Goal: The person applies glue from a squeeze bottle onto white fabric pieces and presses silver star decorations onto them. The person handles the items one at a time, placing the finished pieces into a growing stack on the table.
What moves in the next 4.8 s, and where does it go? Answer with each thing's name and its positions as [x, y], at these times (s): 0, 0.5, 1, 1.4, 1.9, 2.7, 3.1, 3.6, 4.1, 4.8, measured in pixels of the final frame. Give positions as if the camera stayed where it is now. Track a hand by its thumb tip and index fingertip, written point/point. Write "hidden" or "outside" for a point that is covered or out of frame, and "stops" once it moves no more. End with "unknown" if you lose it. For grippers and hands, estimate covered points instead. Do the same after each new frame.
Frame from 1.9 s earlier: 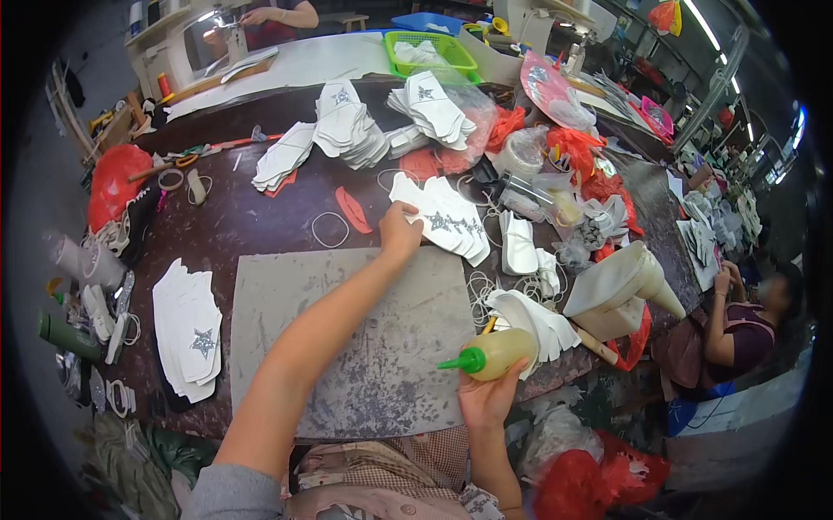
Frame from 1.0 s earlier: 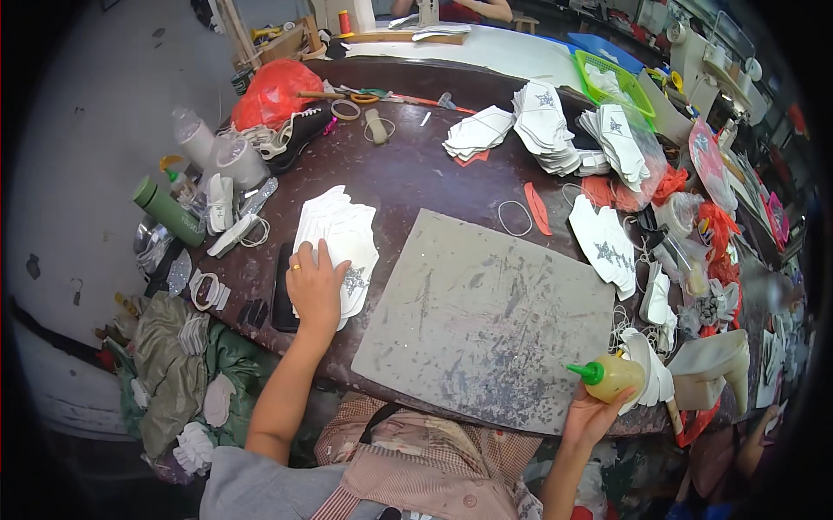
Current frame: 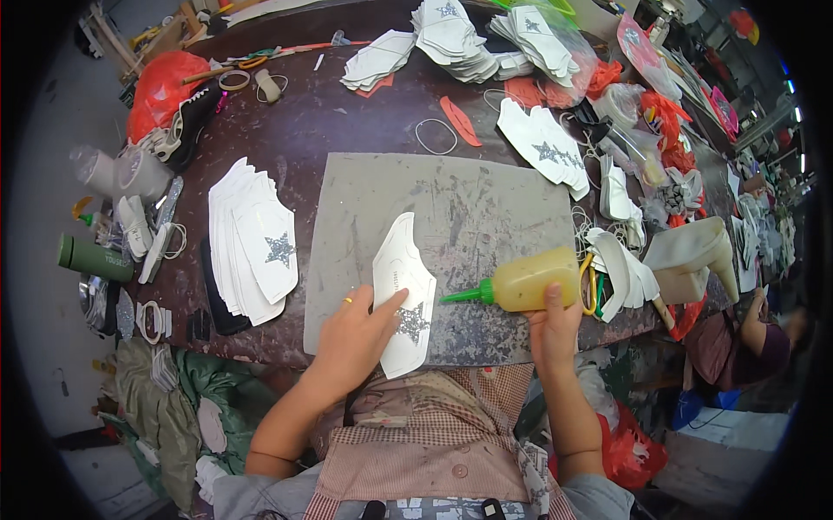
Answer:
yellow glue squeeze bottle with green nozzle: [531, 281] [514, 272] [509, 298] [521, 316] [494, 339] [577, 277] [577, 273] [580, 279] [585, 275] [531, 279]
white fabric piece with silver star: [404, 294] [404, 295] [404, 297] [370, 294] [370, 297] [515, 142] stops
white fabric piece with silver star: [269, 237] [269, 237] [269, 237] [269, 237] [269, 237] [269, 237] [269, 237] [257, 239] [266, 238] [408, 295]
left hand: [393, 324]/[402, 291] [400, 339]/[405, 295] [400, 339]/[404, 296] [381, 329]/[382, 311] [377, 334]/[383, 318] [505, 140]/[503, 135] [513, 144]/[506, 141] [261, 258]/[224, 235] [272, 257]/[247, 241] [399, 334]/[404, 294]
right hand: [554, 281]/[546, 268] [531, 268]/[527, 262] [523, 301]/[520, 289] [541, 323]/[535, 301] [512, 340]/[516, 317] [604, 288]/[585, 261] [603, 286]/[585, 260] [604, 291]/[587, 263] [611, 288]/[594, 261] [554, 278]/[545, 266]

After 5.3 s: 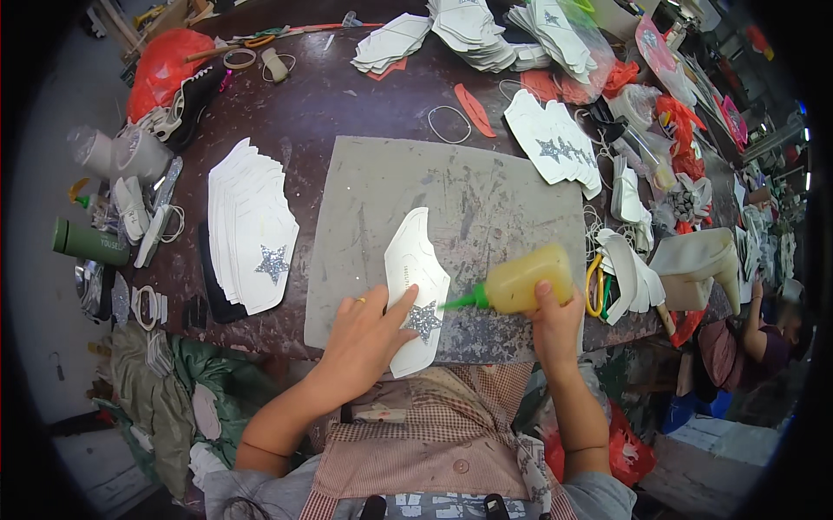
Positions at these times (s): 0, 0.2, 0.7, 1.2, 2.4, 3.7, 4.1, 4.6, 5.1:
yellow glue squeeze bottle with green nozzle: [525, 279] [520, 296] [540, 326] [513, 296] [582, 280] [593, 284] stops
white fabric piece with silver star: [416, 290] [415, 289] [380, 277] [365, 281] [518, 135] stops
white fabric piece with silver star: [264, 240] [264, 240] [264, 240] [264, 240] [264, 240] [266, 228] [273, 246] [366, 268] [366, 268]
left hand: [410, 338]/[415, 292] [409, 336]/[416, 287] [402, 314]/[396, 295] [398, 314]/[383, 318] [513, 138]/[494, 100] [265, 250]/[232, 235] [273, 275]/[199, 232] [423, 378]/[425, 335] [315, 386]/[317, 371]
right hand: [541, 281]/[535, 271] [537, 292]/[530, 282] [561, 328]/[551, 305] [528, 298]/[524, 285] [608, 291]/[591, 263] [620, 297]/[602, 265] stops

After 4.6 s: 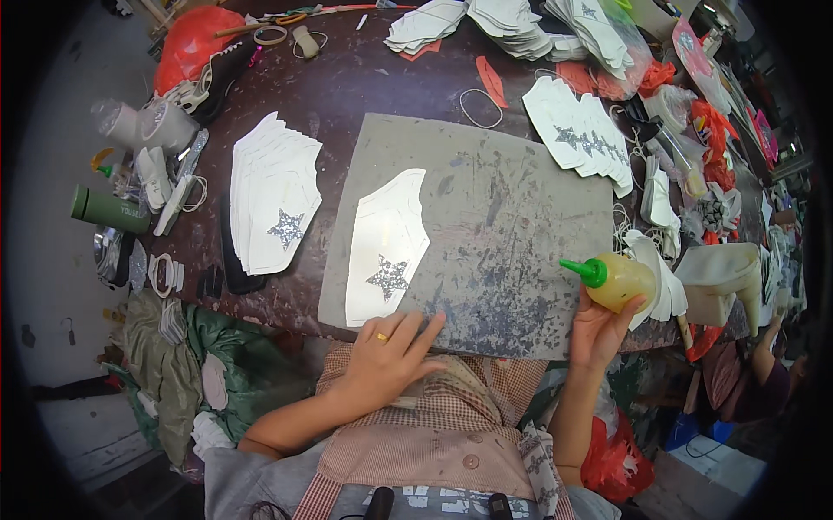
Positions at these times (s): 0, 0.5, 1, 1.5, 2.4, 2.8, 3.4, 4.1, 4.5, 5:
yellow glue squeeze bottle with green nozzle: [618, 282] [617, 283] [617, 282] [610, 276] [535, 272] [530, 293] [543, 304] [523, 327] [606, 275] [604, 274]
white fabric piece with silver star: [387, 248] [387, 248] [387, 248] [414, 253] [428, 267] [428, 267] [385, 273] [383, 260] [535, 104] [543, 114]
left hand: [435, 365]/[441, 321] [324, 364]/[328, 350] [336, 364]/[336, 332] [406, 270]/[371, 204] [417, 301]/[420, 236] [418, 301]/[416, 230] [393, 297]/[347, 280] [382, 289]/[320, 242] [524, 109]/[487, 55] [527, 126]/[494, 55]
right hand: [644, 299]/[628, 264] [643, 302]/[627, 266] [644, 300]/[627, 265] [635, 294]/[622, 262] [554, 267]/[550, 258] [547, 295]/[544, 281] [569, 311]/[559, 291] [548, 329]/[545, 301] [630, 290]/[621, 262] [630, 290]/[619, 261]

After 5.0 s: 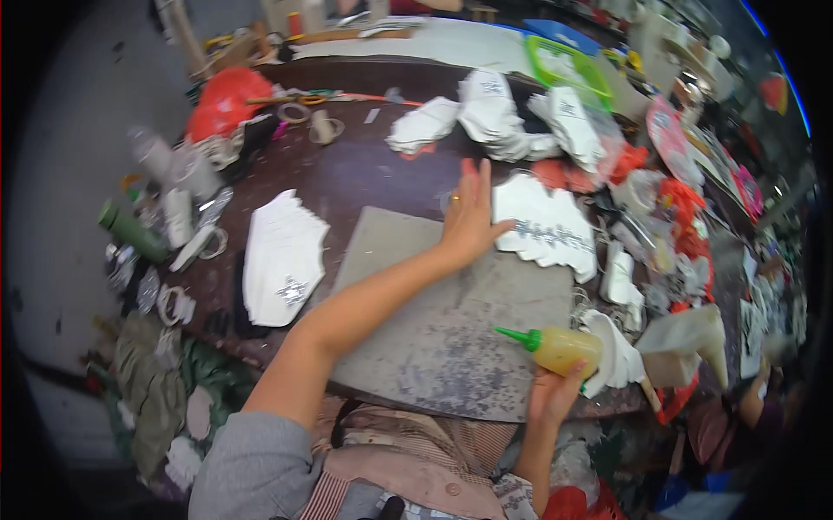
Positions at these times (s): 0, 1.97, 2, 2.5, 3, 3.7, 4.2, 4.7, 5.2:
yellow glue squeeze bottle with green nozzle: [564, 351] [509, 322] [509, 322] [492, 359] [501, 363] [472, 386] [546, 347] [556, 348] [555, 336]
white fabric piece with silver star: [289, 269] [405, 333] [405, 333] [403, 333] [380, 330] [373, 323] [505, 197] [503, 207] [503, 207]
left hand: [502, 225]/[479, 164] [397, 368]/[403, 329] [398, 368]/[403, 329] [397, 368]/[402, 329] [382, 348]/[374, 336] [382, 353]/[368, 336] [498, 203]/[492, 151] [450, 218]/[441, 173] [296, 280]/[277, 260]
right hand: [585, 364]/[579, 340] [526, 320]/[520, 314] [525, 319]/[520, 314] [505, 358]/[506, 349] [517, 365]/[515, 354] [483, 387]/[492, 377] [561, 353]/[567, 338] [576, 357]/[571, 337] [577, 344]/[573, 325]

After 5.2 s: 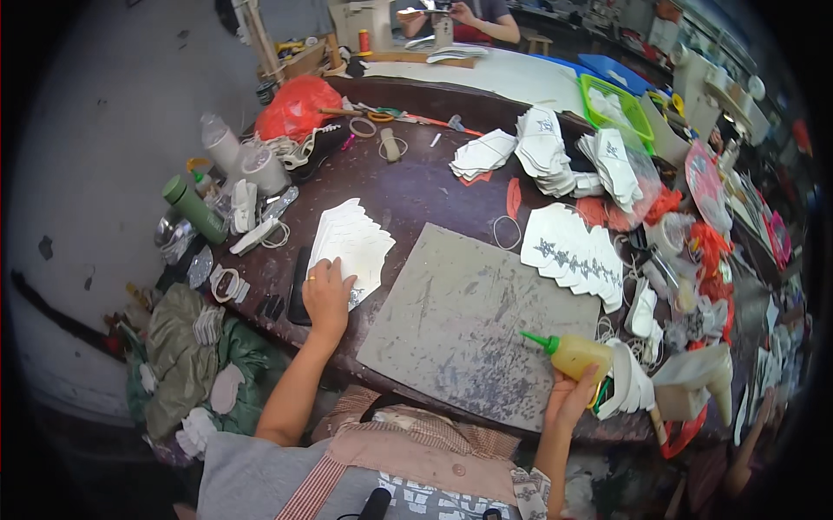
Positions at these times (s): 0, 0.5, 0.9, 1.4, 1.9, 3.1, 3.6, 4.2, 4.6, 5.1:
yellow glue squeeze bottle with green nozzle: [578, 357] [584, 362] [543, 340] [524, 356] [513, 384] [517, 408] [530, 361] [550, 383] [589, 363] [589, 361]
white fabric piece with silver star: [355, 266] [415, 301] [450, 335] [450, 336] [450, 337] [425, 332] [438, 345] [433, 344] [524, 230] [531, 226]
left hand: [352, 280]/[338, 261] [403, 306]/[378, 251] [442, 356]/[454, 328] [444, 361]/[455, 328] [445, 359]/[455, 329] [426, 352]/[427, 334] [426, 357]/[432, 334] [416, 339]/[421, 286] [512, 221]/[500, 185] [523, 214]/[518, 185]
right hand: [597, 366]/[595, 350] [603, 373]/[599, 353] [560, 339]/[552, 335] [535, 354]/[538, 349] [523, 385]/[529, 378] [534, 415]/[534, 397] [544, 360]/[544, 355] [578, 386]/[565, 368] [609, 374]/[600, 352] [608, 372]/[597, 354]

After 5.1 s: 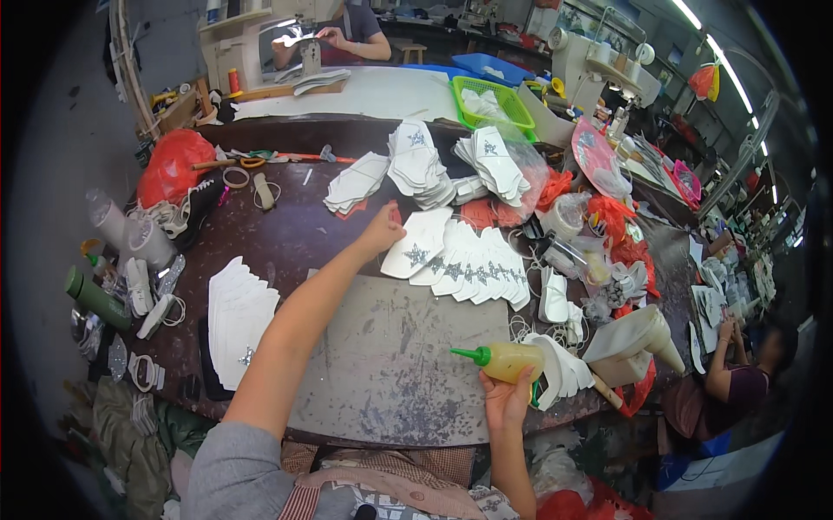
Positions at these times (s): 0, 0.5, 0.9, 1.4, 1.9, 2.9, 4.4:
yellow glue squeeze bottle with green nozzle: [510, 361] [510, 362] [512, 361] [512, 362] [462, 370] [438, 359] [415, 437]
white fabric piece with silver star: [247, 339] [247, 339] [240, 340] [257, 340] [343, 383] [343, 383] [320, 383]
left hand: [405, 233]/[395, 204] [258, 331]/[232, 307] [256, 351]/[227, 330] [248, 349]/[240, 342] [343, 400]/[348, 385] [353, 409]/[347, 379] [331, 405]/[325, 398]
right hand: [533, 367]/[516, 351] [532, 367]/[519, 352] [534, 366]/[522, 348] [534, 368]/[520, 351] [480, 366]/[470, 359] [450, 354]/[450, 349] [433, 432]/[443, 414]

